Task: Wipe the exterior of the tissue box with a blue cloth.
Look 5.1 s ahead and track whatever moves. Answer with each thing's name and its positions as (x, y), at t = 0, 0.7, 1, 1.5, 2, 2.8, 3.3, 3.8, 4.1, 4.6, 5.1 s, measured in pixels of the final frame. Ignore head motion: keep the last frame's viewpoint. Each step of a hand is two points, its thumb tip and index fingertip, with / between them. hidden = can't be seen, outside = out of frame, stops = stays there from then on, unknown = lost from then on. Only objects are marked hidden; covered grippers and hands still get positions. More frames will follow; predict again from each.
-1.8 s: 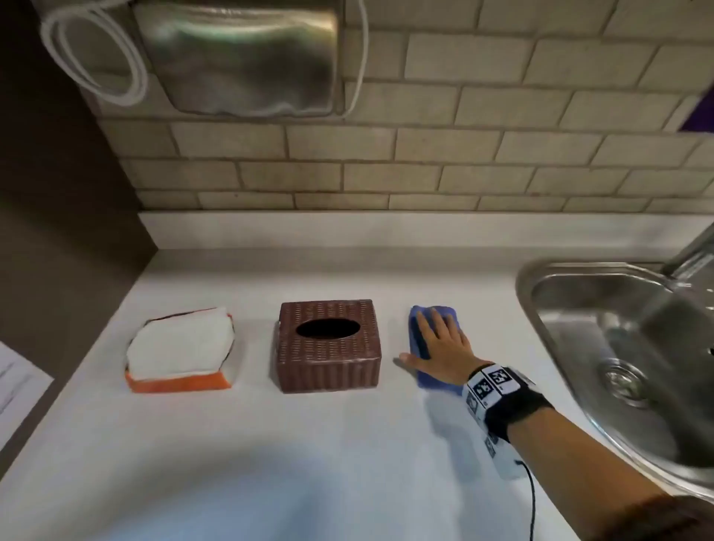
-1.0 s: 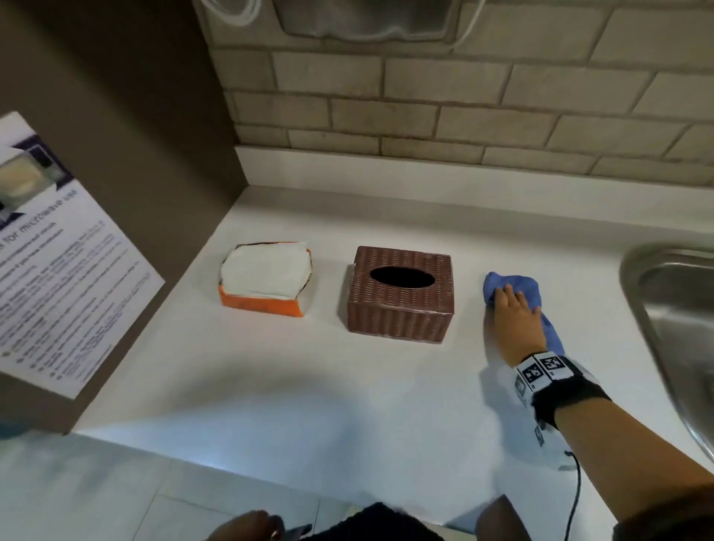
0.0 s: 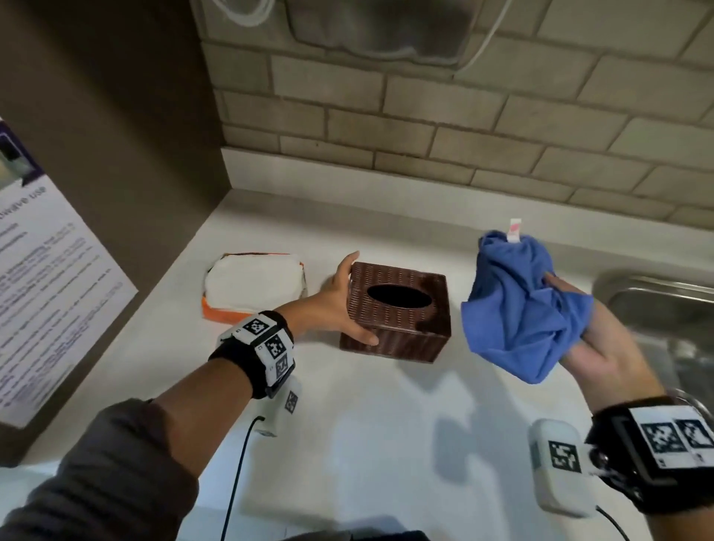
blue cloth: (522, 307) (424, 302) (383, 306) (373, 304) (398, 299) (404, 303) (430, 297) (457, 280) (395, 283) (428, 284) (407, 288)
left hand: (382, 346)/(361, 253) (371, 344)/(352, 269) (379, 341)/(361, 276) (378, 341)/(370, 287) (380, 342)/(359, 274) (381, 301)/(373, 275) (382, 292)/(371, 271) (381, 292)/(366, 271) (379, 293)/(368, 269) stops
right hand: (563, 263)/(499, 251) (405, 307)/(400, 273) (370, 318)/(364, 287) (365, 311)/(351, 296) (395, 309)/(377, 294) (403, 319)/(392, 295) (423, 304)/(421, 283) (459, 251)/(444, 243) (392, 294)/(385, 270) (426, 290)/(412, 270) (408, 293)/(389, 278)

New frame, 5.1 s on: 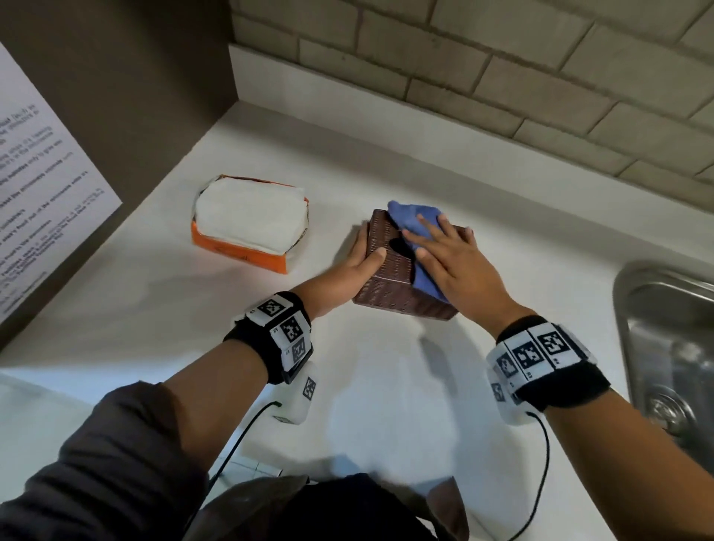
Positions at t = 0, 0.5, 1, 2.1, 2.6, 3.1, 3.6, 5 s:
blue cloth: (421, 245) (390, 234) (438, 234) (479, 239) (427, 249) (483, 288) (479, 237) (481, 259)
left hand: (391, 244)/(382, 224) (383, 249)/(379, 224) (390, 244)/(367, 220) (391, 241)/(379, 220) (390, 242)/(389, 227) (391, 239)/(392, 224) (379, 231)/(396, 252) (405, 241)/(399, 224)
right hand: (420, 251)/(402, 231) (394, 235)/(374, 225) (435, 234)/(425, 217) (473, 241)/(468, 223) (408, 268)/(403, 248) (460, 294)/(499, 242) (464, 274)/(472, 226) (460, 255)/(471, 217)

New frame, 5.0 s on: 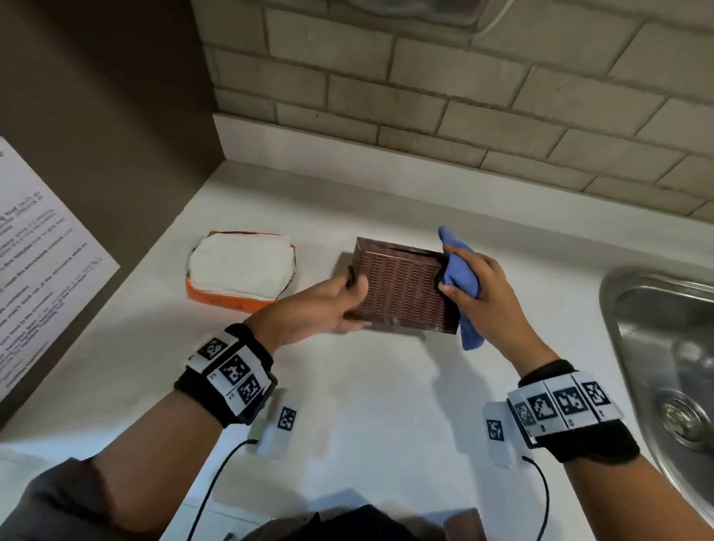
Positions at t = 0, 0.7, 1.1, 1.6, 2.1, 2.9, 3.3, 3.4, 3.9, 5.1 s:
brown woven tissue box: (405, 286) (396, 299) (398, 303) (398, 304) (400, 303) (403, 301) stops
blue cloth: (462, 284) (456, 280) (459, 282) (447, 282) (437, 283) (438, 276) (433, 270) (418, 273) (423, 273) (429, 268)
left hand: (383, 278)/(381, 261) (380, 326)/(364, 254) (363, 277)/(360, 253) (360, 278)/(360, 256) (361, 277)/(360, 254) (376, 330)/(362, 263) (372, 325)/(359, 257) stops
right hand: (442, 283)/(448, 247) (437, 277)/(437, 245) (446, 271)/(447, 259) (425, 306)/(424, 273) (396, 301)/(405, 276) (420, 308)/(418, 275) (431, 314)/(419, 271) (397, 320)/(384, 276) (378, 286)/(385, 259) (386, 279)/(389, 254)

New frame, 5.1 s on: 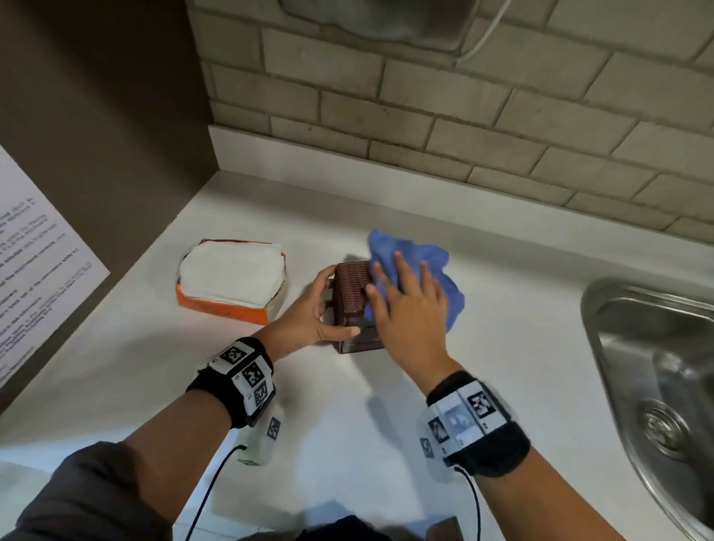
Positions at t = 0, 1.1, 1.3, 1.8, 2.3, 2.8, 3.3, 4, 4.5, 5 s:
brown woven tissue box: (388, 305) (396, 307) (402, 302) (403, 316) (394, 316) (401, 318) (405, 308) (407, 328) (403, 329) (391, 322)
blue cloth: (415, 277) (464, 307) (475, 304) (434, 292) (399, 274) (402, 266) (465, 330) (420, 299) (446, 291) (461, 307)
left hand: (355, 331)/(346, 267) (357, 332)/(349, 270) (362, 331)/(356, 271) (397, 331)/(391, 264) (375, 343)/(377, 277) (376, 344)/(372, 273) (378, 337)/(376, 270) (382, 346)/(383, 279) (373, 356)/(367, 285) (354, 346)/(347, 277)
right hand: (373, 287)/(376, 263) (462, 270)/(436, 269) (449, 308)/(450, 235) (412, 327)/(404, 249) (366, 291)/(358, 268) (384, 289)/(378, 263) (436, 337)/(451, 249) (407, 328)/(403, 267) (438, 302)/(431, 274) (447, 298)/(448, 256)

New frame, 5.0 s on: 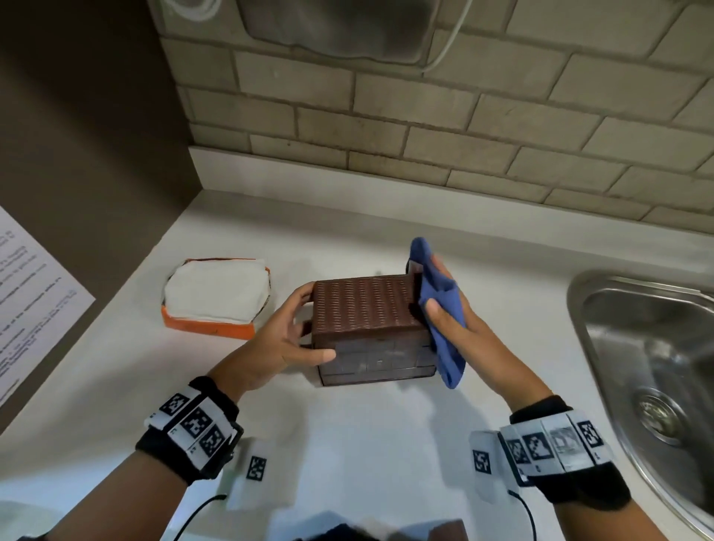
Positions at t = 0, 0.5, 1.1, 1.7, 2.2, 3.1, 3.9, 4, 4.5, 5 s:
blue cloth: (441, 310) (454, 320) (426, 288) (462, 282) (381, 321) (370, 319) (388, 305) (390, 311) (416, 338) (407, 328)
left hand: (339, 356)/(330, 287) (344, 349)/(334, 266) (360, 308)/(363, 301) (349, 280)/(352, 301) (349, 275)/(366, 299) (344, 295)/(360, 311) (343, 301)/(357, 323) (338, 297)/(351, 324) (355, 300)/(363, 322) (354, 298)/(363, 323)
right hand: (426, 302)/(426, 261) (420, 340)/(427, 251) (416, 287)/(412, 253) (481, 258)/(451, 261) (360, 359)/(361, 318) (341, 340)/(355, 298) (365, 306)/(370, 274) (367, 312)/(382, 272) (405, 317)/(416, 277) (396, 310)/(408, 266)

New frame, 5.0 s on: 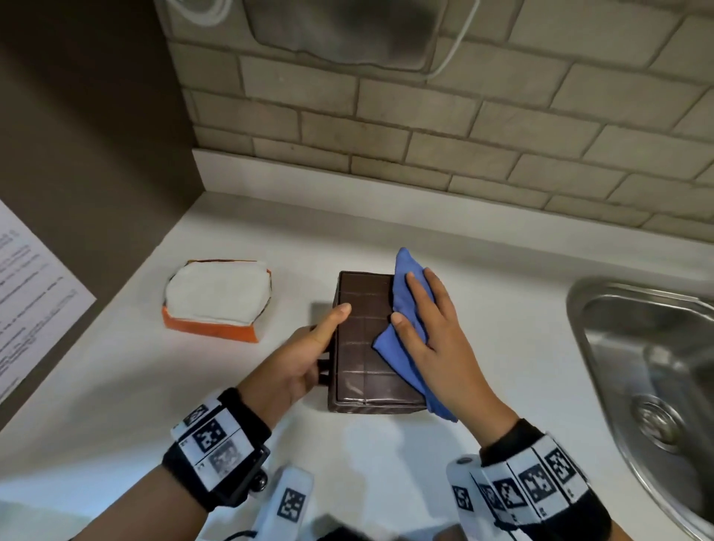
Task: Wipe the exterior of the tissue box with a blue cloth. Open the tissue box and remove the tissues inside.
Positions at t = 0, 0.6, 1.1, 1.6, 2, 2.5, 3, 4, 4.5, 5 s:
brown woven tissue box: (377, 341) (361, 354) (366, 358) (381, 374) (378, 381) (383, 324) (379, 323) (382, 324) stops
blue cloth: (408, 331) (507, 331) (470, 339) (477, 345) stops
left hand: (354, 301)/(363, 325) (340, 309)/(358, 337) (349, 312)/(358, 344) (367, 318)/(373, 345) (345, 318)/(358, 354) (325, 300)/(352, 317) (350, 328)/(350, 300) (363, 361)/(327, 289) (360, 365)/(331, 271) (358, 364)/(331, 268)
right hand: (397, 313)/(409, 270) (495, 296)/(498, 269) (446, 343)/(455, 315) (434, 299)/(415, 287) (404, 349)/(392, 337) (415, 310)/(404, 304) (405, 317)/(422, 286) (421, 364)/(416, 310) (459, 355)/(437, 313) (456, 296)/(436, 275)

